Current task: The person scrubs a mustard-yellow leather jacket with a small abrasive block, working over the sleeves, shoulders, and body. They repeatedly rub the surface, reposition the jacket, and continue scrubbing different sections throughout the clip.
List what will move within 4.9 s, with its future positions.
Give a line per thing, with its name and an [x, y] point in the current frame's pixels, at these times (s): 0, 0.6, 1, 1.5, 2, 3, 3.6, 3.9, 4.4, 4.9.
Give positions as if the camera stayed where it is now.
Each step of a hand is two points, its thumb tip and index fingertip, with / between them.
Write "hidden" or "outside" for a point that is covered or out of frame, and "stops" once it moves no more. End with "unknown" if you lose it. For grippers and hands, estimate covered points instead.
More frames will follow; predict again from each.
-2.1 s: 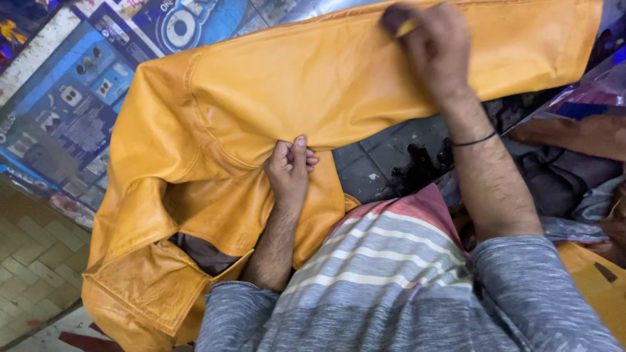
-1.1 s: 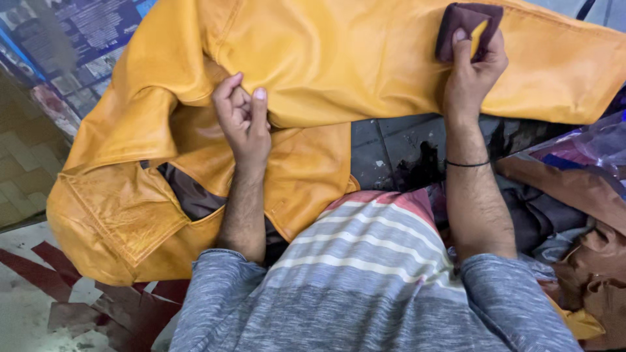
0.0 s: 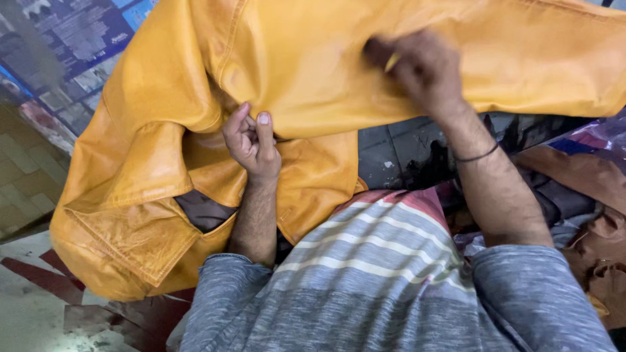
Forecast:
mustard-yellow leather jacket: [249, 88] [252, 85] [260, 93] [289, 104] [315, 92] [310, 122] [313, 120] [305, 125] [306, 120] [312, 112]
small maroon abrasive block: [379, 53] [394, 4] [574, 9] [590, 31] outside [309, 64] [313, 58] [351, 39] outside [333, 16]
left hand: [263, 116]/[246, 106] [262, 116]/[245, 104] [263, 118]/[247, 106] [284, 125]/[265, 116] [312, 101]/[273, 92] [280, 80]/[244, 64] [271, 72]/[262, 74] [262, 71]/[254, 70] [265, 73]/[254, 71] [271, 78]/[232, 68]
right hand: [393, 61]/[384, 44] [382, 17]/[370, 5] [566, 24]/outside [606, 53]/[605, 25] [566, 22]/outside [343, 41]/[328, 29] [344, 53]/[326, 44] [386, 29]/[366, 22] [429, 4]/outside [359, 18]/[338, 10]

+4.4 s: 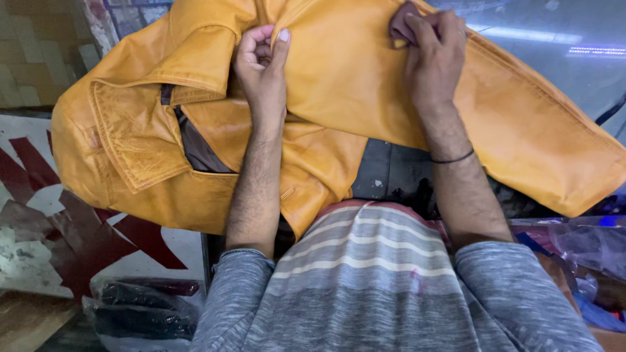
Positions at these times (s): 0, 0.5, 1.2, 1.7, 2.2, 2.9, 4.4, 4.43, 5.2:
mustard-yellow leather jacket: [299, 93] [306, 92] [295, 100] [304, 102] [303, 124] [302, 110] [307, 113] [308, 113] [308, 108]
small maroon abrasive block: [404, 25] [353, 16] [457, 111] [374, 37] [302, 93] [332, 35] [340, 87] [342, 79] [350, 62]
left hand: [284, 34]/[275, 31] [285, 47]/[259, 21] [282, 44]/[263, 25] [286, 61]/[285, 30] [278, 61]/[264, 33] [273, 65]/[250, 43] [291, 66]/[278, 46] [290, 65]/[275, 46] [282, 69]/[285, 61]
right hand: [422, 41]/[415, 19] [370, 28]/[358, 11] [451, 110]/[463, 100] [367, 49]/[368, 26] [323, 85]/[308, 68] [331, 57]/[322, 43] [361, 93]/[348, 84] [367, 81]/[353, 69] [367, 70]/[351, 59]

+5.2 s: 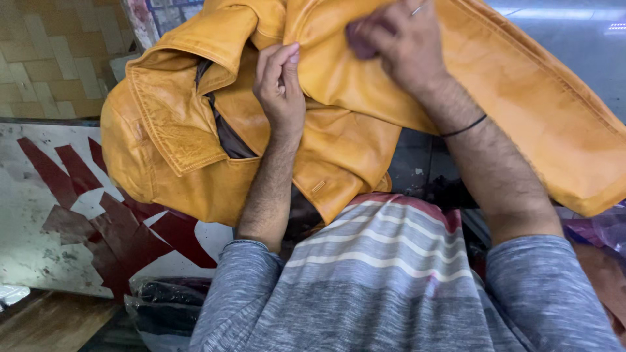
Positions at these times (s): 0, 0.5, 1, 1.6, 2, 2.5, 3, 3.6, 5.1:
small maroon abrasive block: [362, 39] [361, 33] [316, 63] [337, 55] outside [312, 46] [476, 7] [469, 68] [431, 47]
left hand: [293, 52]/[295, 43] [323, 91]/[298, 57] [323, 98]/[288, 56] [324, 102]/[290, 60] [322, 102]/[289, 62] [325, 103]/[290, 62] [329, 107]/[290, 72] [352, 99]/[347, 124] [344, 118]/[350, 135]
right hand: [380, 47]/[363, 36] [378, 49]/[372, 31] [337, 63]/[322, 48] [357, 48]/[349, 41] [384, 16]/[373, 7] [342, 40]/[330, 18] [478, 10]/outside [473, 74]/[477, 60] [448, 52]/[433, 41]

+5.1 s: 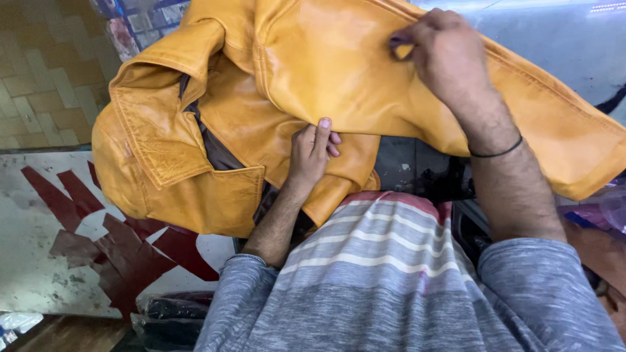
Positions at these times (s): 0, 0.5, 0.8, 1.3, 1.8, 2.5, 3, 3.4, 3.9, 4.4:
mustard-yellow leather jacket: [293, 101] [296, 104] [296, 110] [297, 106] [305, 99] [301, 96] [304, 98] [305, 97] [301, 96] [330, 88]
small maroon abrasive block: [401, 45] [359, 84] [335, 92] [460, 41] [434, 99] [442, 62] [413, 114] [434, 26] [425, 46] [577, 157]
left hand: [326, 120]/[335, 137] [343, 120]/[353, 141] [342, 123]/[352, 145] [353, 126]/[360, 143] [382, 128]/[390, 143] [378, 126]/[386, 142] [379, 125]/[387, 142] [379, 127]/[388, 142] [375, 126]/[383, 142] [468, 168]/[457, 159]
right hand: [418, 48]/[402, 39] [375, 88]/[356, 79] [353, 94]/[336, 90] [486, 56]/[471, 45] [456, 97]/[444, 89] [438, 82]/[425, 73] [444, 107]/[430, 93] [444, 46]/[436, 33] [436, 54]/[432, 34] [575, 155]/[588, 148]

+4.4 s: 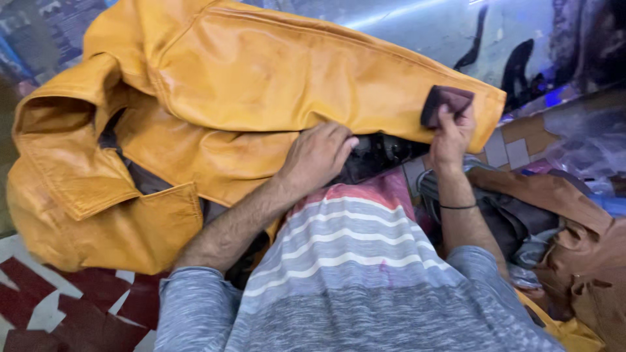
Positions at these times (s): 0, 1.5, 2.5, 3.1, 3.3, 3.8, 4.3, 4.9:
mustard-yellow leather jacket: [201, 112] [271, 156] [181, 167] [176, 142] [173, 142] [168, 143] [167, 140] [167, 135]
small maroon abrasive block: [446, 108] [611, 64] [565, 52] [358, 94] [298, 99] [300, 108] [327, 115] [441, 91]
left hand: [351, 145]/[343, 141] [458, 92]/[454, 89] [319, 151]/[321, 161] [299, 128]/[315, 140] [304, 132]/[321, 147] [305, 134]/[321, 151] stops
right hand: [443, 107]/[450, 97] outside/[618, 50] [595, 70]/[590, 47] [364, 98]/[361, 89] [314, 88]/[300, 79] [314, 99]/[305, 90] [345, 120]/[334, 108] [437, 95]/[442, 78]

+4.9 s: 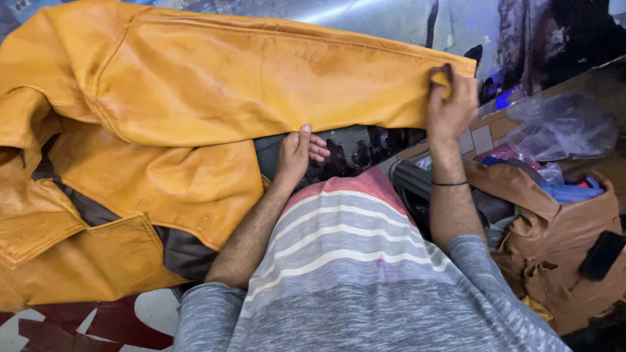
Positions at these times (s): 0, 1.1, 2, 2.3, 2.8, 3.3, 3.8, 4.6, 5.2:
mustard-yellow leather jacket: [152, 132] [157, 131] [134, 157] [136, 154] [145, 164] [177, 133] [144, 143] [159, 135] [155, 151]
small maroon abrasive block: [442, 80] [426, 106] [447, 91] [439, 93] [517, 90] [498, 113] [456, 100] [447, 95] [469, 83]
left hand: [306, 127]/[321, 145] [305, 127]/[319, 144] [98, 127]/[68, 132] [76, 125]/[78, 129] unknown
right hand: [437, 84]/[444, 66] [449, 106]/[444, 94] [443, 96]/[448, 84] [440, 95]/[441, 79] [521, 100]/[533, 83] [495, 120]/[504, 111] [449, 104]/[453, 92] [452, 89]/[458, 71] [481, 84]/[476, 73]

